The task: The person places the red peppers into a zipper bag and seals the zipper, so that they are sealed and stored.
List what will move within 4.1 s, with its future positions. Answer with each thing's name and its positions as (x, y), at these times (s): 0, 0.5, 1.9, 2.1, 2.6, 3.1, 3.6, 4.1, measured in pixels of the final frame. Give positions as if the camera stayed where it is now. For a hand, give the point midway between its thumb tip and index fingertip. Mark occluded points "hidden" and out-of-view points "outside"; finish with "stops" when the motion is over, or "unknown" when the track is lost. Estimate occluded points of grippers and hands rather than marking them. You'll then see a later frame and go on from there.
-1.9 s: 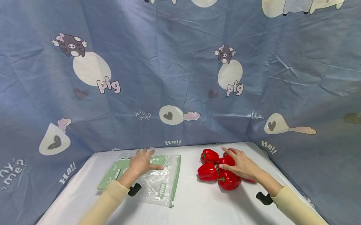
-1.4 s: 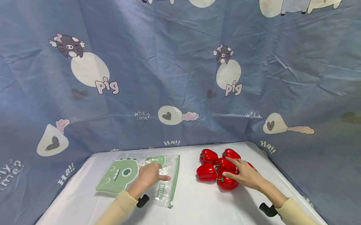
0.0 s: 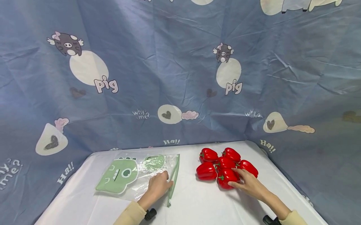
red bell pepper: (228, 179) (228, 179) (227, 179) (227, 179) (227, 179) (226, 177) (220, 176) (209, 174)
right hand: (227, 176) (228, 177) (226, 178) (226, 179) (228, 178) (226, 176) (221, 175) (210, 173)

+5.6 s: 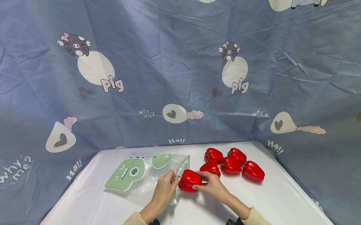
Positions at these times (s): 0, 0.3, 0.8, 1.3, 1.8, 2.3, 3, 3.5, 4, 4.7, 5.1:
red bell pepper: (190, 181) (188, 183) (186, 188) (185, 188) (185, 188) (183, 189) (177, 189) (167, 186) (164, 183) stops
right hand: (191, 179) (189, 182) (186, 185) (186, 186) (186, 186) (183, 186) (177, 186) (172, 187) (176, 185) (186, 180) (192, 178)

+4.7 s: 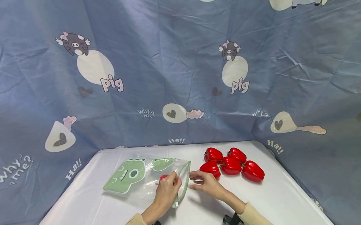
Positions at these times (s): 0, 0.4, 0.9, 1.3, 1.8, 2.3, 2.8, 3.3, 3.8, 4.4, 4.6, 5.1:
red bell pepper: (253, 172) (253, 172) (253, 172) (253, 172) (253, 172) (253, 172) (253, 172) (253, 172) (253, 172) (254, 170) (253, 169) (245, 168)
right hand: (186, 180) (192, 178) (204, 176) (216, 173) (234, 167) (246, 164) (250, 165) (252, 169) (252, 173) (253, 170) (252, 169) (244, 167)

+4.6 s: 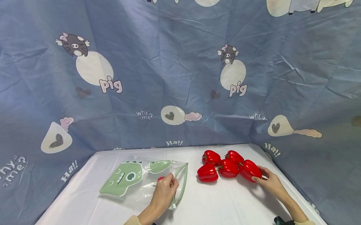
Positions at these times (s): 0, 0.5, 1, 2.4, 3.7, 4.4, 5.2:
red bell pepper: (161, 184) (161, 184) (161, 184) (161, 184) (161, 184) (159, 187) (155, 188)
red bell pepper: (250, 171) (243, 170) (229, 175) (201, 186) (187, 189) (185, 190) (181, 191)
right hand: (250, 172) (242, 170) (228, 174) (201, 185) (188, 187) (185, 189) (181, 189)

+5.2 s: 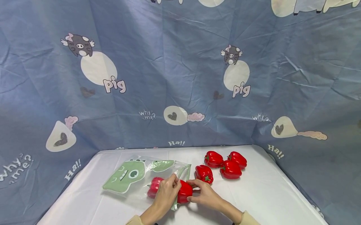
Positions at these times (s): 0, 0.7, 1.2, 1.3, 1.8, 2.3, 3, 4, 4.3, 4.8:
red bell pepper: (157, 188) (153, 188) (149, 189) (148, 189) (147, 189) (145, 189) stops
red bell pepper: (183, 191) (180, 191) (177, 190) (176, 190) (170, 189) (165, 187) (162, 187) stops
right hand: (183, 189) (181, 189) (176, 191) (175, 191) (174, 191) (172, 189) (171, 189) (199, 186) (211, 180) (228, 168)

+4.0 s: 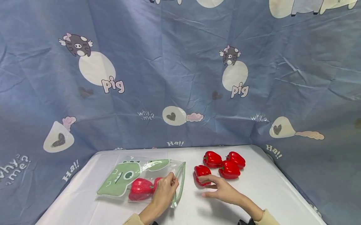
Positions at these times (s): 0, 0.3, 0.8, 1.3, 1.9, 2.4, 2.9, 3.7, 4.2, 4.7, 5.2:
red bell pepper: (230, 169) (230, 169) (230, 169) (230, 169) (230, 169) (226, 173) (218, 180) (202, 190) (199, 189) (197, 187) (193, 186)
red bell pepper: (202, 175) (202, 175) (202, 175) (202, 175) (202, 175) (202, 175) (198, 177) (192, 177) (192, 176) (192, 174) (192, 172)
right hand: (197, 186) (209, 180) (226, 168) (231, 168) (231, 169) (226, 173) (218, 179) (204, 188) (201, 187) (199, 185) (195, 185)

